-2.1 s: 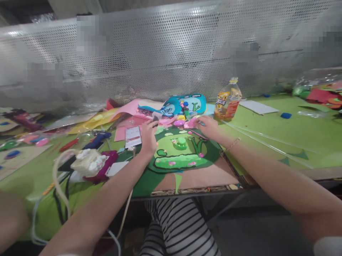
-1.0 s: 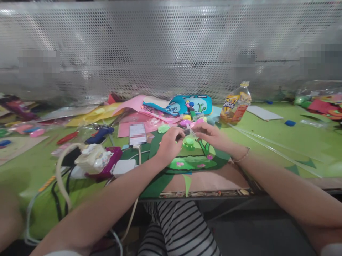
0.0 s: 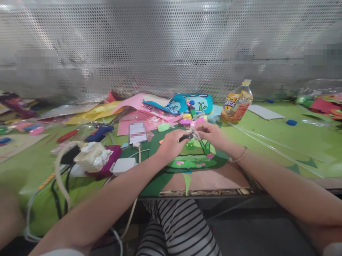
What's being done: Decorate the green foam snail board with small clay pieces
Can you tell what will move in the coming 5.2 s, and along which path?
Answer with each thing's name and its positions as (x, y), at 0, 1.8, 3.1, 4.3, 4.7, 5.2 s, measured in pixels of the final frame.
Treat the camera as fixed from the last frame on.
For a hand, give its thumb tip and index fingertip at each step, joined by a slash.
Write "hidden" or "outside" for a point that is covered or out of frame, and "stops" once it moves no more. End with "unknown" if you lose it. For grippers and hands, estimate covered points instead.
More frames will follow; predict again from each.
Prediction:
slim black tool: (185, 137) (155, 121) (150, 134) stops
left hand: (188, 140)/(191, 136) (173, 128)/(162, 115) (189, 137)/(190, 120) (201, 154)/(204, 131) (203, 163)/(205, 130) (204, 165)/(206, 130)

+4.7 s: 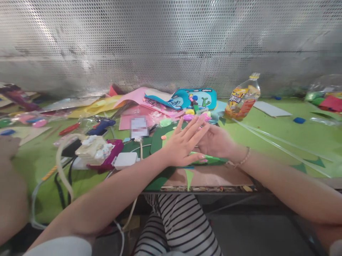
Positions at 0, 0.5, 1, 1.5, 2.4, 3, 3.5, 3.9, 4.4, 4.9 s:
left hand: (207, 159)/(210, 126) (208, 161)/(211, 125) (208, 159)/(210, 127) (205, 151)/(204, 121) unknown
right hand: (200, 125)/(188, 134) (205, 118)/(186, 132) (206, 120)/(193, 127) (208, 118)/(191, 126) (210, 114)/(184, 123) (210, 115)/(186, 123) (205, 120)/(186, 126) (205, 120)/(189, 127) (203, 121)/(189, 127) (202, 122)/(187, 130)

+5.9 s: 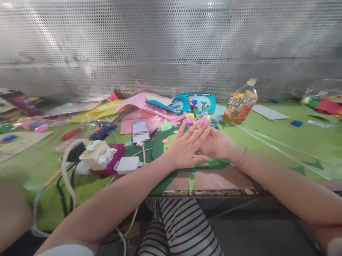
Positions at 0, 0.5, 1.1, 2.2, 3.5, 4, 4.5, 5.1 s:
left hand: (209, 159)/(207, 128) (200, 148)/(196, 120) (202, 150)/(198, 121) (203, 152)/(201, 124) (199, 146)/(200, 123) (203, 152)/(202, 125) (202, 150)/(198, 123) (201, 150)/(198, 121)
right hand: (203, 125)/(185, 131) (208, 120)/(187, 128) (207, 120)/(187, 128) (206, 121)/(185, 127) (205, 123)/(187, 127) stops

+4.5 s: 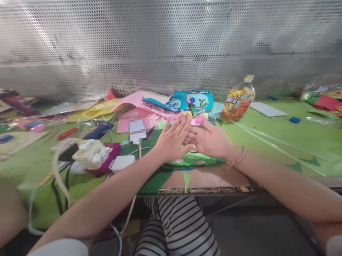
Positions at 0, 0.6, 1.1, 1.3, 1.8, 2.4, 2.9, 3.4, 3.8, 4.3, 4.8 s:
left hand: (198, 149)/(194, 121) (197, 148)/(194, 119) (197, 148)/(195, 119) (198, 148)/(196, 119) (198, 152)/(198, 123) (199, 154)/(199, 124) (197, 148)/(192, 117) (198, 147)/(194, 119) (187, 134)/(187, 112) (190, 135)/(184, 113) (192, 136)/(185, 114)
right hand: (200, 121)/(181, 126) (200, 121)/(181, 125) (201, 121)/(180, 126) (202, 120)/(181, 126) (201, 121)/(181, 126) (201, 122)/(182, 125) (199, 122)/(181, 126) (199, 123)/(182, 127) (198, 123)/(186, 128) stops

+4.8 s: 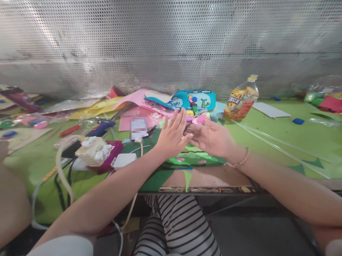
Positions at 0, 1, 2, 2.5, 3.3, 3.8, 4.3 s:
left hand: (194, 135)/(187, 112) (197, 140)/(192, 116) (198, 145)/(197, 120) (199, 148)/(198, 122) (191, 133)/(189, 116) (181, 130)/(190, 119) (184, 126)/(187, 123)

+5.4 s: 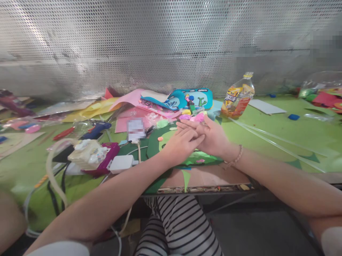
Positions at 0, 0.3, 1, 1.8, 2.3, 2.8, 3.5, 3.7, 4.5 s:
left hand: (199, 142)/(203, 138) (205, 154)/(207, 136) (205, 157)/(209, 134) (205, 154)/(206, 131) (199, 148)/(207, 130) (199, 145)/(206, 132) (196, 140)/(203, 128) (206, 154)/(206, 128) (209, 161)/(207, 129)
right hand: (203, 117)/(181, 121) (207, 115)/(184, 117) (210, 114)/(189, 114) (210, 114)/(187, 114) (210, 114)/(188, 113) (209, 115)/(188, 115) (201, 121)/(190, 120) (205, 118)/(183, 119) (213, 113)/(188, 112)

